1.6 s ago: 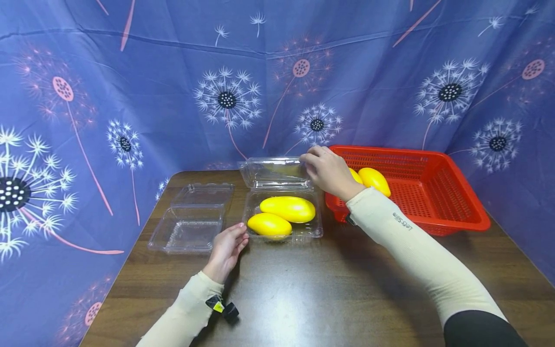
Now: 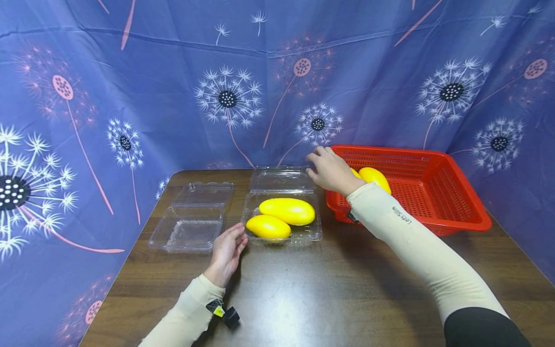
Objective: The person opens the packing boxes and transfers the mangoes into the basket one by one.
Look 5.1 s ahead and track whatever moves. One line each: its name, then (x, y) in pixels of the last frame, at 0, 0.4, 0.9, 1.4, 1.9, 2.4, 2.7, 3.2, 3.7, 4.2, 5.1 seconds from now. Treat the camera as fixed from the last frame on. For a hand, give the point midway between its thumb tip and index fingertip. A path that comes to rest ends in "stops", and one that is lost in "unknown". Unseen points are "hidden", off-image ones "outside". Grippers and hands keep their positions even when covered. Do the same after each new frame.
large long yellow mango: (287, 211) (287, 211) (287, 211) (287, 211) (287, 211) (287, 211) (286, 211) (286, 211) (285, 209) (284, 204) (289, 192)
right hand: (313, 167) (309, 176) (303, 186) (297, 197) (293, 207) (292, 211) (290, 213) (290, 214) (290, 212) (289, 205) (296, 191)

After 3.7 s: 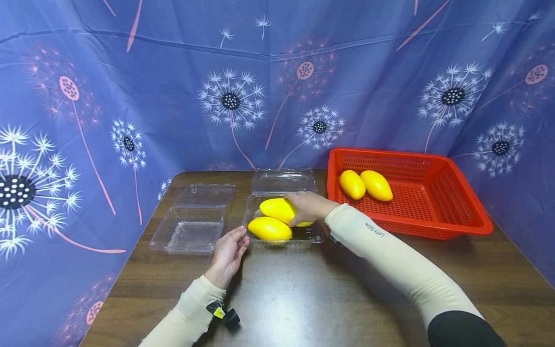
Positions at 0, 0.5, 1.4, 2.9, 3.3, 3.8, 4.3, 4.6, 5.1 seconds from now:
large long yellow mango: (287, 211) (286, 205) (291, 194) (331, 169) (350, 167) (367, 168) (380, 169) (387, 169) (398, 172)
right hand: (291, 214) (291, 207) (298, 193) (338, 167) (356, 165) (374, 166) (385, 168) (393, 167) (405, 170)

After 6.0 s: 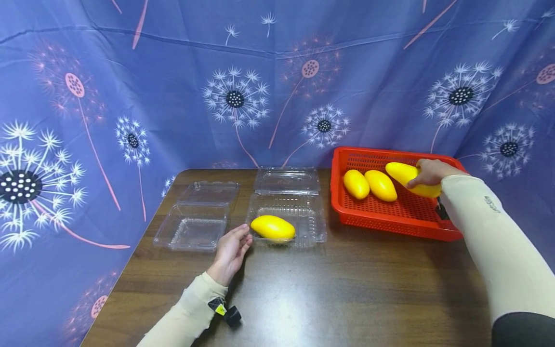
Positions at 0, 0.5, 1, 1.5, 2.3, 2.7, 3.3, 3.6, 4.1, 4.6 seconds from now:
large long yellow mango: (413, 179) (413, 184) (413, 188) (413, 192) stops

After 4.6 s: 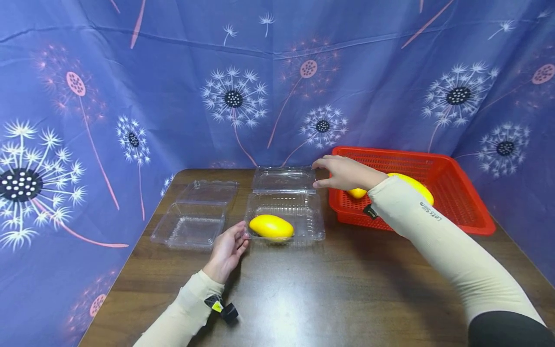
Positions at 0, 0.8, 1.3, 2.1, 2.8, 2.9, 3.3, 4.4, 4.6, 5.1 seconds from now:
yellow mango: (271, 227) (271, 227) (271, 227) (271, 227) (272, 227) (272, 227) (271, 227) (274, 220) (276, 216) (281, 201)
right hand: (319, 178) (288, 190) (275, 207) (271, 223) (269, 226) (269, 226) (269, 225) (272, 219) (274, 215) (281, 200)

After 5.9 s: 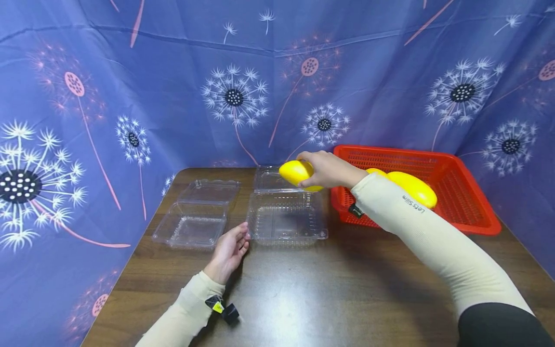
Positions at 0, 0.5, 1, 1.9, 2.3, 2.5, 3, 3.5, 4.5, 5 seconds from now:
yellow mango: (301, 175) (318, 170) (336, 168) (355, 177) (359, 183) (361, 187) (363, 197) (364, 202) stops
right hand: (303, 173) (321, 166) (339, 164) (358, 172) (360, 179) (362, 183) (364, 193) (366, 200) stops

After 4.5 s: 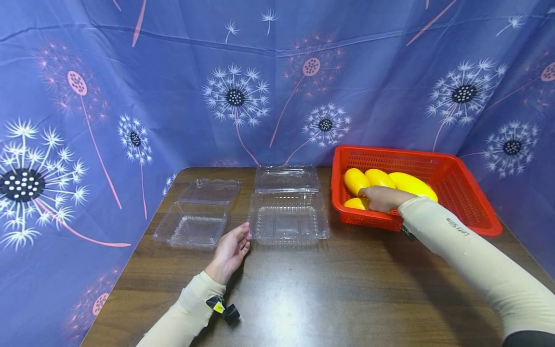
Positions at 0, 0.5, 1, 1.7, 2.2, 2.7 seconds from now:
right hand: (370, 204) (367, 204) (367, 200) (370, 191) (367, 187) (359, 188)

